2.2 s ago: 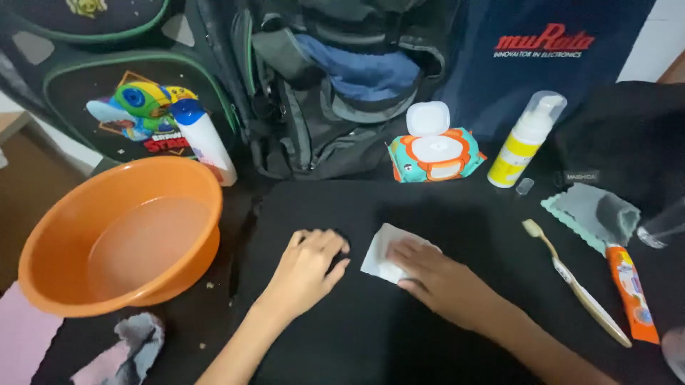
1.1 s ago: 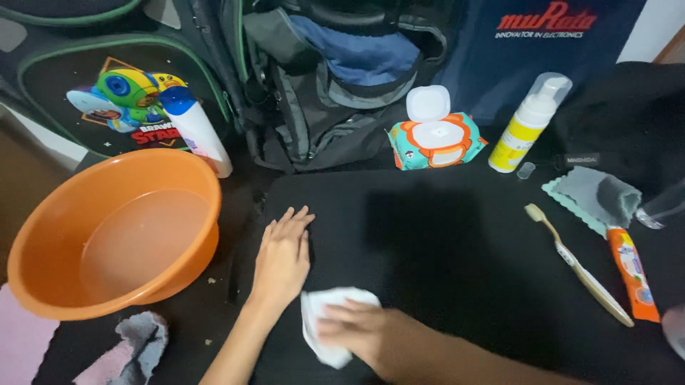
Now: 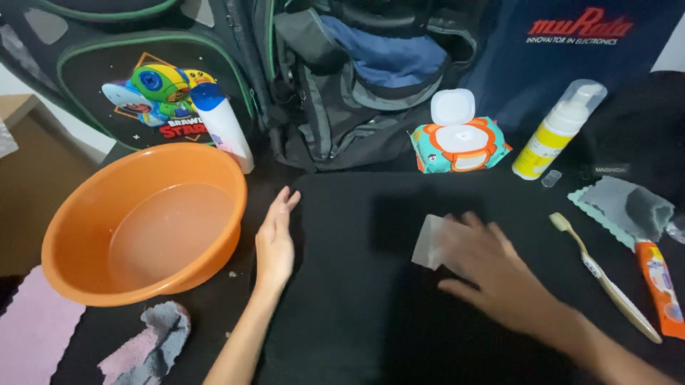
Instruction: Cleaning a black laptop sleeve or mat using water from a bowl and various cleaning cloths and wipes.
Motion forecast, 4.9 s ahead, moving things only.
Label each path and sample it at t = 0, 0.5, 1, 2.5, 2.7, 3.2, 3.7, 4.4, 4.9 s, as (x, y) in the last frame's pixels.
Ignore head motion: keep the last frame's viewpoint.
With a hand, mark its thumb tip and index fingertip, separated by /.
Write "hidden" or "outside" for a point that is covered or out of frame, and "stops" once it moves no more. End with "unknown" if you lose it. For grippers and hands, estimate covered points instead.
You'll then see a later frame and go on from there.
white wet wipe: (441, 244) (310, 237) (442, 211) (301, 188) (311, 197) (414, 188) (508, 197) (567, 337) (435, 353)
left hand: (280, 204)/(285, 187) (273, 202)/(279, 184) (300, 209)/(274, 182) (305, 229)/(280, 176) (307, 228)/(288, 178) (307, 229)/(310, 203) (308, 228)/(309, 202) (307, 230)/(307, 201) (263, 208)/(280, 185)
right hand: (445, 285)/(435, 242) (300, 298)/(298, 232) (422, 257)/(438, 207) (301, 211)/(295, 186) (313, 218)/(298, 197) (422, 211)/(418, 186) (499, 218)/(509, 202) (565, 382)/(575, 327) outside/(437, 338)

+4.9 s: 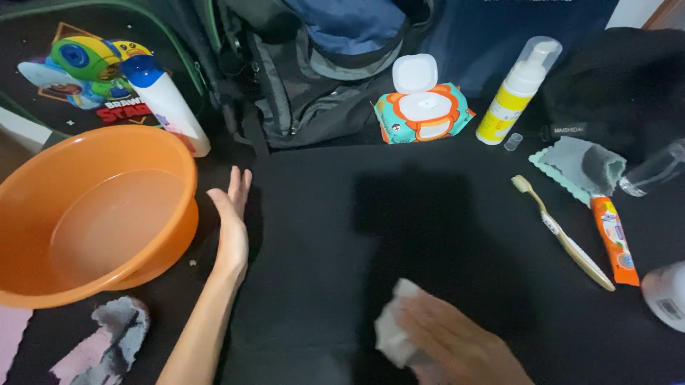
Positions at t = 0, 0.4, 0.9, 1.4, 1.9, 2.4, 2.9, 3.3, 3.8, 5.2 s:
white wet wipe: (402, 324) (277, 326) (266, 331) (468, 312) (362, 173) (460, 270) (530, 191) (557, 147) (534, 152) (541, 158)
left hand: (212, 191)/(236, 167) (184, 203)/(222, 164) (262, 195)/(235, 165) (297, 207)/(270, 177) (300, 210)/(274, 182) (322, 219)/(296, 186) (403, 378)/(428, 329) (306, 304)/(307, 265) (307, 316)/(310, 287) (271, 212)/(260, 182)
right hand: (420, 372)/(403, 309) (297, 355)/(270, 328) (289, 360)/(262, 337) outside/(460, 308) (367, 195)/(362, 176) (486, 301)/(483, 263) (559, 178)/(523, 159) (551, 141)/(557, 131) (548, 135)/(603, 101) (446, 213)/(412, 204)

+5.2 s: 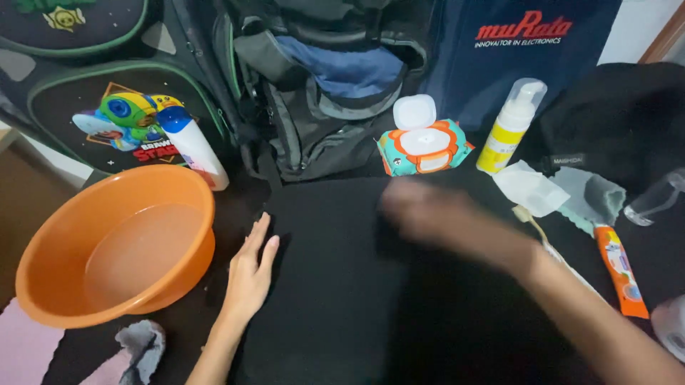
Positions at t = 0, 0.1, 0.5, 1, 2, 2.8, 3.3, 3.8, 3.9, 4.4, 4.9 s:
grey and mint scalloped cloth: (590, 197) (590, 197) (590, 197) (590, 197) (590, 197) (619, 148) (365, 290) (404, 299) (405, 301) (383, 213) (314, 245)
left hand: (277, 243)/(268, 215) (276, 242)/(269, 215) (269, 248)/(271, 215) (275, 250)/(274, 219) (278, 254)/(274, 221) (287, 260)/(295, 237) (286, 259)/(286, 233) (288, 260)/(288, 233) (288, 260)/(288, 233) (289, 260)/(288, 231) (280, 248)/(273, 222)
right hand: (435, 244)/(405, 236) (422, 180)/(425, 182) (338, 169)/(339, 163) (404, 154)/(402, 146) (626, 281)/(638, 237) (642, 149)/(652, 150) (381, 329)/(354, 307) (406, 346)/(385, 278) (405, 341)/(377, 295) (392, 245)/(385, 193) (326, 273)/(308, 252)

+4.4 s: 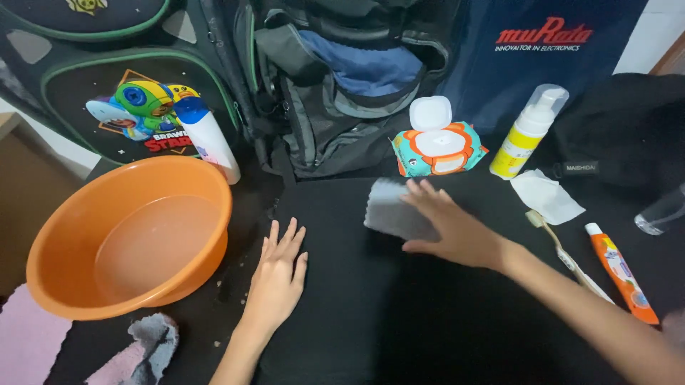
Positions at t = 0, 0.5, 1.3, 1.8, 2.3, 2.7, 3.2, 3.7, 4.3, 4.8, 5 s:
grey and mint scalloped cloth: (400, 211) (330, 240) (383, 208) (301, 203) (299, 243) (308, 268) (303, 329) (307, 316) (292, 316) (394, 361) (485, 350)
left hand: (306, 255)/(305, 226) (300, 242)/(290, 216) (290, 245)/(278, 214) (292, 262)/(248, 207) (288, 268)/(235, 212) (282, 252)/(246, 207) (292, 234)/(268, 207) (280, 232)/(297, 222) (286, 232)/(294, 219) (325, 257)/(290, 219) (327, 257)/(293, 218)
right hand: (410, 243)/(404, 191) (345, 269)/(327, 247) (390, 217)/(380, 195) (302, 214)/(292, 192) (300, 256)/(278, 238) (302, 284)/(286, 267) (321, 342)/(286, 326) (320, 323)/(294, 305) (302, 349)/(270, 323) outside/(375, 364) outside/(463, 336)

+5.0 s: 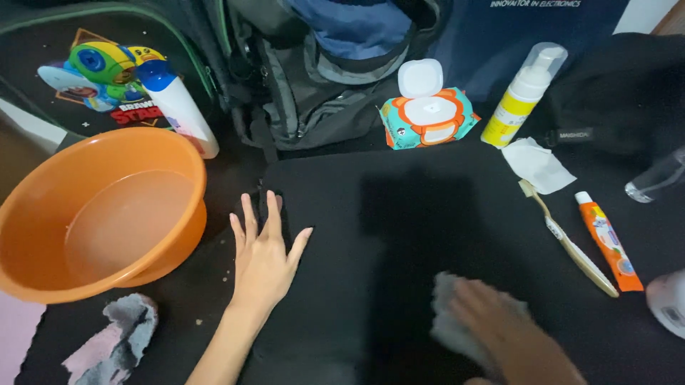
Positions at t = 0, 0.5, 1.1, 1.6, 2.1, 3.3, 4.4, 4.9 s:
grey and mint scalloped cloth: (471, 318) (519, 294) (492, 235) (466, 169) (389, 213) (321, 228) (370, 266) (283, 233)
left hand: (310, 231)/(273, 191) (459, 346)/(453, 291) (460, 376)/(467, 305) (483, 378)/(467, 303) (465, 351)/(467, 308) (346, 347)/(276, 274) (342, 328)/(283, 272) (344, 325)/(283, 271)
right hand: (478, 366)/(450, 305) (501, 343)/(513, 276) (482, 261)/(486, 208) (448, 167)/(461, 136) (387, 237)/(375, 204) (308, 259)/(298, 220) (373, 290)/(351, 249) (278, 253)/(266, 218)

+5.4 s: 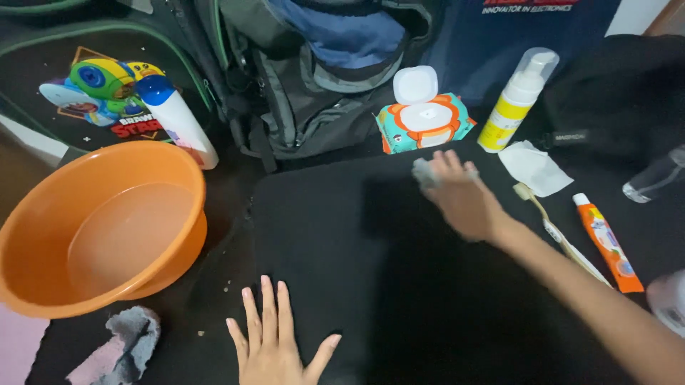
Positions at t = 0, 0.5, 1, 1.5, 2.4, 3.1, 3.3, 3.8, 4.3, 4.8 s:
grey and mint scalloped cloth: (437, 181) (394, 176) (281, 206) (287, 266) (432, 297) (516, 307) (518, 302) (457, 181) (367, 241) (392, 254)
left hand: (343, 331)/(283, 280) (340, 332)/(285, 282) (352, 346)/(281, 280) (353, 352)/(269, 286) (344, 336)/(283, 279) (384, 342)/(351, 294) (427, 374)/(456, 340) (451, 372)/(455, 333) (451, 360)/(446, 320) (433, 295)/(402, 234)
right hand: (445, 201)/(425, 185) (373, 181)/(384, 160) (262, 220)/(258, 191) (281, 300)/(257, 272) (438, 332)/(405, 284) (507, 345)/(493, 288) (506, 332)/(492, 280) (439, 190)/(441, 161) (364, 258)/(352, 216) (405, 199)/(404, 172)

